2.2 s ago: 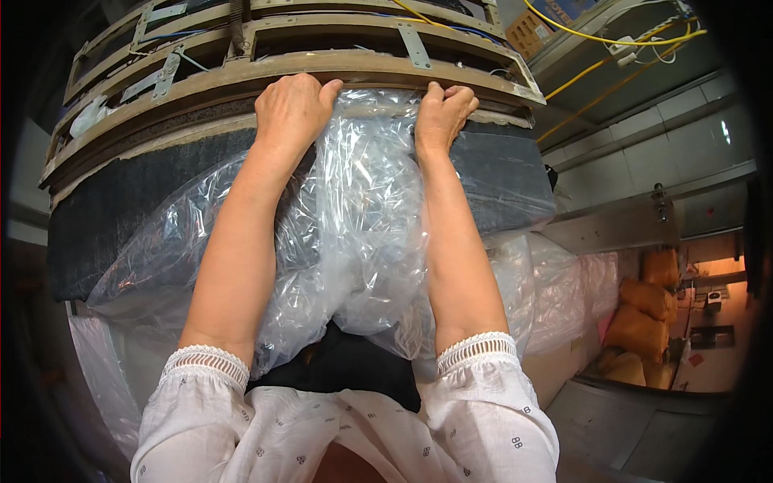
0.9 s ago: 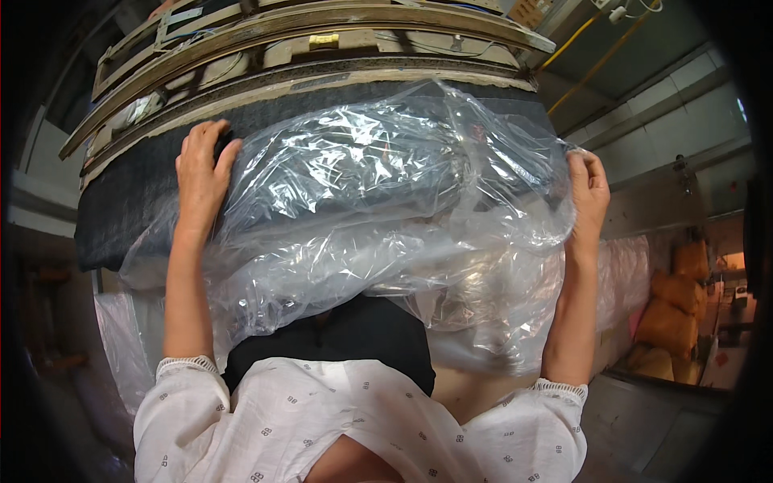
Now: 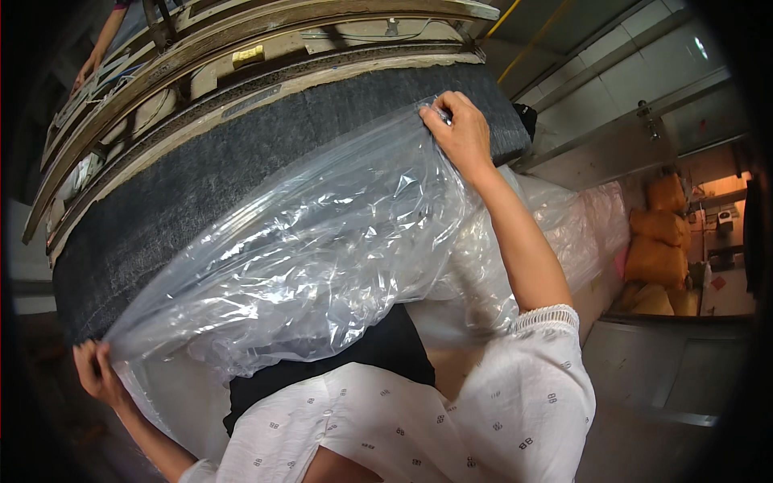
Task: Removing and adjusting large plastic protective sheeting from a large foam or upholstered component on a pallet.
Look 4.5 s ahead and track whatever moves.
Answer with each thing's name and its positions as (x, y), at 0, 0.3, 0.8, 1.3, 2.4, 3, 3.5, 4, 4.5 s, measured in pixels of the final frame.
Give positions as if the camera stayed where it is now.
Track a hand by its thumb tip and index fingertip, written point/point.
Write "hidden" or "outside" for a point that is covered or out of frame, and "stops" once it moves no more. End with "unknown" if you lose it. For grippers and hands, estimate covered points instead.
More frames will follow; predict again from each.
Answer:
large clear plastic cover: (320, 248) (324, 261) (244, 239) (242, 226) (236, 276) (263, 319) (318, 337) (318, 354) (254, 379)
left hand: (96, 346)/(94, 347) (150, 348)/(150, 350) (68, 241)/(70, 236) (76, 196)/(76, 204) (60, 311)/(54, 302) unknown
right hand: (427, 113)/(440, 114) (431, 103)/(438, 99) (389, 50)/(393, 55) (375, 46)/(392, 47) (352, 165)/(349, 157) (389, 256)/(370, 224) (366, 285)/(353, 275) (334, 318)/(315, 294) (590, 202)/(577, 190)

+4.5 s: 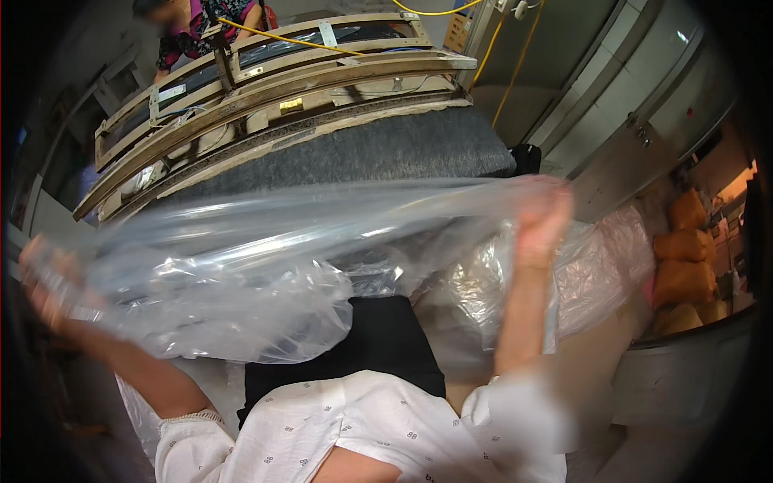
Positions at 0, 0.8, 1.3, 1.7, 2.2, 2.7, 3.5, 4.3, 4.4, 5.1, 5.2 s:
large clear plastic cover: (284, 260) (340, 250) (272, 274) (236, 279) (256, 277) (268, 266) (275, 267) (345, 271) (337, 273) (333, 259) (324, 254)
left hand: (63, 252)/(61, 228) (84, 278)/(81, 279) (97, 257)/(97, 257) (102, 244)/(102, 244) (96, 249)/(97, 249) (102, 236)/(101, 237) (110, 232)/(109, 231) (93, 266)/(92, 266) (90, 270)/(87, 271) (89, 280)/(83, 278) (77, 285)/(73, 279)
right hand: (558, 191)/(546, 184) (493, 128)/(505, 123) (503, 124)/(504, 129) (359, 259)/(356, 274) (306, 291)/(313, 294) (328, 286)/(335, 279) (540, 293)/(508, 275) (538, 211)/(539, 206) (488, 204)/(500, 184) (471, 147)/(468, 146) (445, 136)/(449, 135)

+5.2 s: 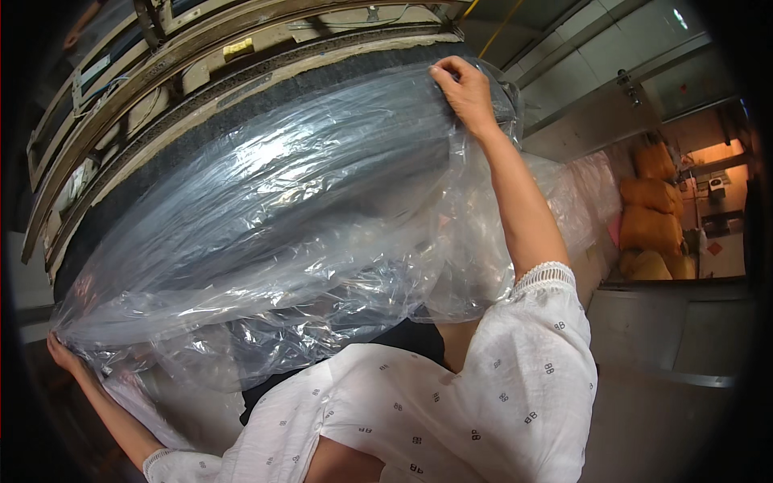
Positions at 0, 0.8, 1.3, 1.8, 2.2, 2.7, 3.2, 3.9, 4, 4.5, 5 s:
large clear plastic cover: (296, 223) (247, 236) (215, 242) (216, 226) (211, 228) (197, 223) (143, 285) (259, 226) (276, 222) (314, 218) (268, 248)
left hand: (49, 322)/(43, 318) (52, 364)/(50, 352) (55, 260)/(56, 255) (57, 241)/(58, 240) (53, 248)/(56, 250) (45, 267)/(49, 263) (47, 342)/(45, 331) (30, 276)/(24, 270) (77, 202)/(75, 189) (148, 215)/(146, 221) (103, 221)/(100, 220)
right hand: (441, 75)/(444, 74) (457, 13)/(453, 12) (463, 31)/(464, 35) (451, 23)/(461, 30) (475, 27)/(482, 31) (488, 22)/(479, 33) (497, 76)/(508, 75) (421, 116)/(425, 85) (427, 119)/(434, 87) (432, 107)/(442, 80) (420, 129)/(418, 96)

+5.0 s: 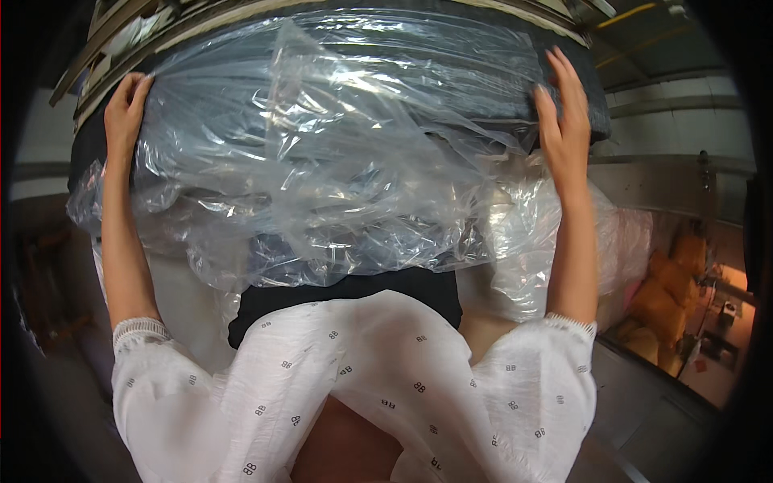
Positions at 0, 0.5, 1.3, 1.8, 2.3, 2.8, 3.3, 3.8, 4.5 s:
large clear plastic cover: (320, 157) (302, 145) (331, 127) (333, 141) (339, 136) (342, 157) (308, 134) (320, 113) (313, 103)
left hand: (148, 80)/(144, 80) (148, 78)/(146, 78) (143, 93)/(142, 91) (124, 125)/(123, 121) (123, 125)/(122, 121) (98, 182)/(99, 182) (107, 93)/(112, 88) (143, 46)/(138, 61) (113, 70)/(117, 70)
right hand: (537, 97)/(546, 66) (410, 184)/(408, 177) (506, 80)/(518, 56) (513, 83)/(519, 76) (501, 85)/(510, 66) (509, 52)/(520, 53) outside/(521, 0) outside/(527, 4) (544, 1)/(536, 13)

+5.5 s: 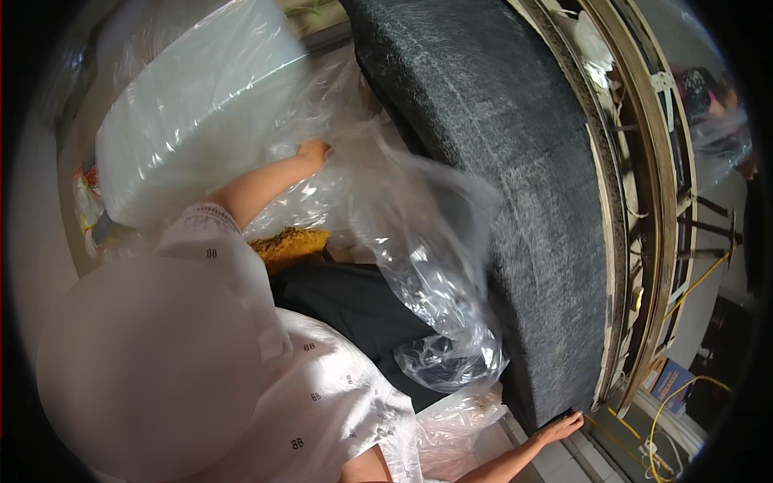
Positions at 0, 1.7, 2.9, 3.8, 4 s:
large clear plastic cover: (405, 235) (264, 271) (184, 199) hidden hidden
left hand: (332, 155)/(337, 149) (147, 229)/(140, 224) (225, 178)/(223, 166) (428, 227)/(430, 220) (518, 256)/(526, 251)
right hand: (581, 413)/(576, 412) (574, 410)/(574, 408) (567, 414)/(569, 413) (478, 401)/(475, 399) (455, 392)/(448, 396)

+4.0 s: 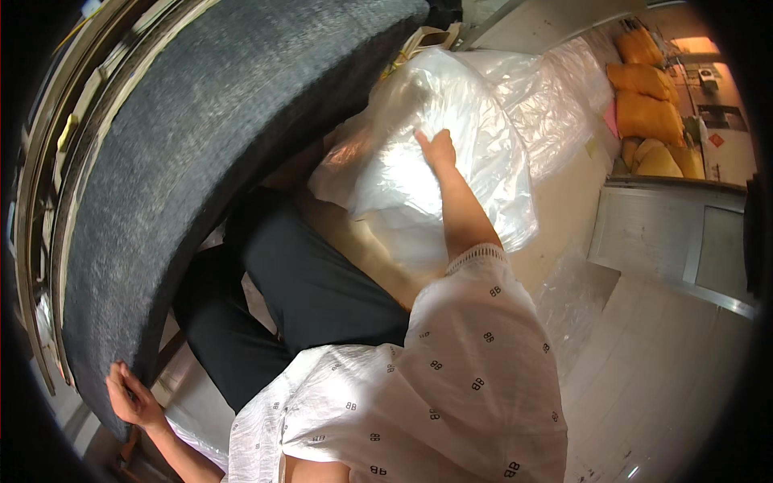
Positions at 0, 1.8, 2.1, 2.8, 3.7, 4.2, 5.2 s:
clear plastic sheet: (423, 151) (140, 388) (142, 398) (139, 370) (169, 263) hidden hidden
translucent plastic sheet: hidden hidden hidden hidden (240, 458) outside outside
left hand: (121, 366)/(116, 361) (80, 373)/(64, 365) (115, 377)/(92, 377) (84, 363)/(76, 372) (202, 440)/(202, 438) (192, 463)/(192, 460) outside
right hand: (427, 132)/(438, 136) outside outside outside (174, 58)/(211, 41) (124, 423)/(131, 414) (178, 475)/(179, 456)

